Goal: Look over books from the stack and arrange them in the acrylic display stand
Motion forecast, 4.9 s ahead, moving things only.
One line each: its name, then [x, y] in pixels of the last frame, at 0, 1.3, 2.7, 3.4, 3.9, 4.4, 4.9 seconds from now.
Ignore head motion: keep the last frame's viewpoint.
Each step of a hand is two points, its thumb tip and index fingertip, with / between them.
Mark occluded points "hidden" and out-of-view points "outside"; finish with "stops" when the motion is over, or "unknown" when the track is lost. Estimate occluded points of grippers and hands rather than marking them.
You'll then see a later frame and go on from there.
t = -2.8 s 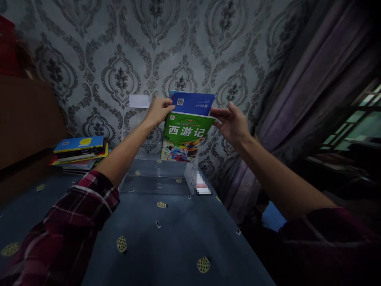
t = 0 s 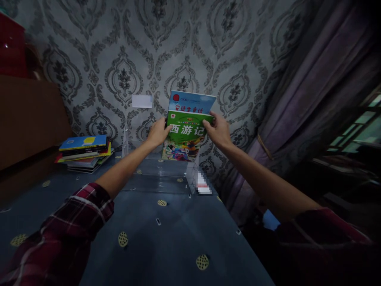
blue paperback with yellow heart: [84, 143] [84, 142] [68, 166] [55, 176] [55, 199] [64, 208] [76, 215]
black book with colorful pictures: [86, 150] [86, 150] [74, 150] [64, 156] [64, 166] stops
left hand: [169, 126]/[169, 123] [107, 149]/[100, 141] [72, 181]/[79, 174] [63, 185]/[69, 176] [65, 215]/[79, 202] [53, 201]/[50, 193] [58, 211]/[58, 200]
right hand: [201, 122]/[204, 112] [158, 214]/[153, 212] [157, 217]/[152, 219] stops

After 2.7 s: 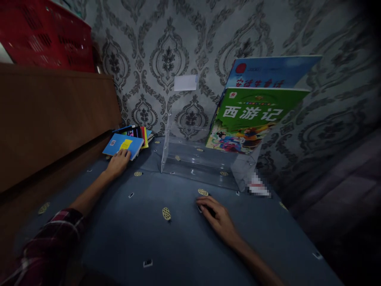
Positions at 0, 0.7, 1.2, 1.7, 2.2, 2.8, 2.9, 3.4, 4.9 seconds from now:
blue paperback with yellow heart: [123, 146] [116, 153] [118, 170] [122, 178] [130, 185] [158, 209] stops
black book with colorful pictures: [128, 133] [121, 138] [121, 146] [121, 146] [121, 146] [122, 146] [121, 146] [122, 143] [134, 132]
left hand: [126, 158]/[130, 154] [121, 161]/[124, 154] [123, 183]/[131, 176] [115, 171]/[112, 165] [118, 179]/[117, 171] [128, 169]/[126, 157] [122, 162]/[119, 148] [126, 154]/[126, 143] [138, 142]/[141, 129]

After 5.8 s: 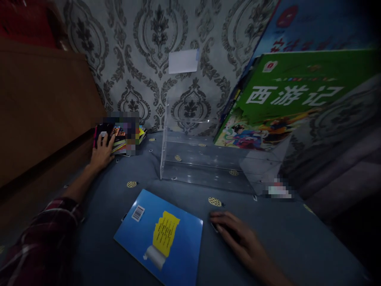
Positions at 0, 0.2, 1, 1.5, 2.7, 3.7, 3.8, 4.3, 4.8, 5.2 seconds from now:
blue paperback with yellow heart: [161, 238] [161, 238] [161, 238] [160, 237] [204, 281] [201, 262] stops
left hand: [115, 155]/[114, 135] [108, 146]/[116, 129] [108, 146]/[108, 129] [142, 199]/[138, 180] [191, 208]/[193, 205] [180, 199]/[182, 197] [180, 199]/[182, 197] [185, 202]/[184, 201] [188, 208]/[191, 203] [208, 239]/[211, 219]
right hand: [217, 225]/[209, 222] [218, 225]/[209, 223] [215, 223]/[208, 221] [215, 234]/[203, 225] [237, 266]/[225, 256] [194, 244]/[188, 214] [197, 243]/[194, 213] [212, 243]/[204, 213] [219, 239]/[208, 215] [223, 233]/[209, 211]

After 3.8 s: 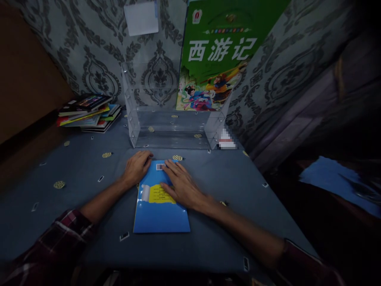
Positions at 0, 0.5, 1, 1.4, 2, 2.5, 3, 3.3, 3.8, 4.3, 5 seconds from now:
blue paperback with yellow heart: [161, 195] [161, 194] [161, 194] [161, 194] [161, 194] [161, 194] [161, 194] [161, 194] [161, 204] [163, 227] [149, 202]
left hand: [149, 159]/[152, 158] [153, 160]/[154, 160] [155, 164]/[159, 161] [168, 180]/[173, 168] [173, 201]/[183, 192] [175, 235]/[187, 223] [175, 241]/[180, 225] [166, 217]/[169, 210] [157, 216]/[163, 191] [155, 236]/[166, 210] [137, 187]/[153, 187]
right hand: [160, 184]/[160, 166] [170, 182]/[167, 165] [175, 178]/[171, 166] [179, 175]/[172, 163] [180, 174]/[172, 164] [175, 178]/[171, 165] [175, 194]/[170, 178] [179, 217]/[171, 195] [179, 258]/[172, 220] [182, 267]/[168, 254] [176, 228]/[170, 219]

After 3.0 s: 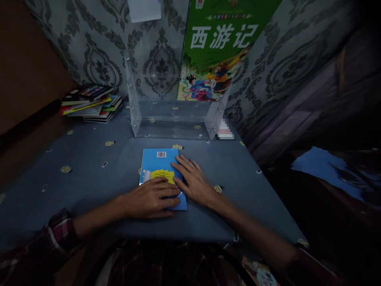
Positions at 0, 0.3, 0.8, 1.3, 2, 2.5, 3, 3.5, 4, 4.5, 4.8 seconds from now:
blue paperback with yellow heart: [162, 178] [162, 178] [162, 187] [163, 205] [152, 181] [160, 157] [154, 168] stops
left hand: [174, 215]/[179, 204] [166, 196]/[169, 191] [158, 196]/[164, 175] [156, 212]/[166, 191] [140, 169]/[155, 170] [145, 144]/[149, 139] [146, 152]/[150, 148] [150, 154]/[154, 149] [150, 154]/[153, 150] [150, 155]/[153, 152] [172, 169]/[167, 162]
right hand: [175, 178]/[170, 164] [178, 197]/[171, 179] [177, 232]/[172, 199] [180, 237]/[168, 226] [176, 194]/[171, 190] [184, 131]/[183, 136] [177, 154]/[178, 153] [161, 151]/[152, 144] [171, 160]/[163, 152] [177, 163]/[170, 159] [188, 152]/[181, 149]

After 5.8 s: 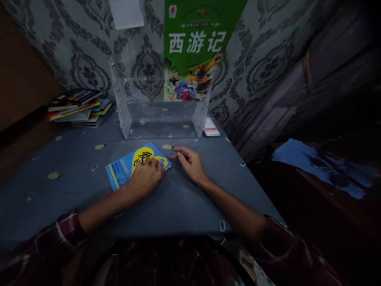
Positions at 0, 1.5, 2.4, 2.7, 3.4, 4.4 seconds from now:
left hand: [161, 168]/[157, 168] [151, 156]/[158, 151] [129, 165]/[133, 159] [124, 195]/[130, 182] [125, 193]/[131, 187] [112, 178]/[118, 175]
right hand: [176, 152]/[171, 150] [173, 163]/[166, 162] [155, 162]/[153, 162] [137, 170]/[128, 171] [138, 174]/[130, 173] [141, 206]/[129, 210]

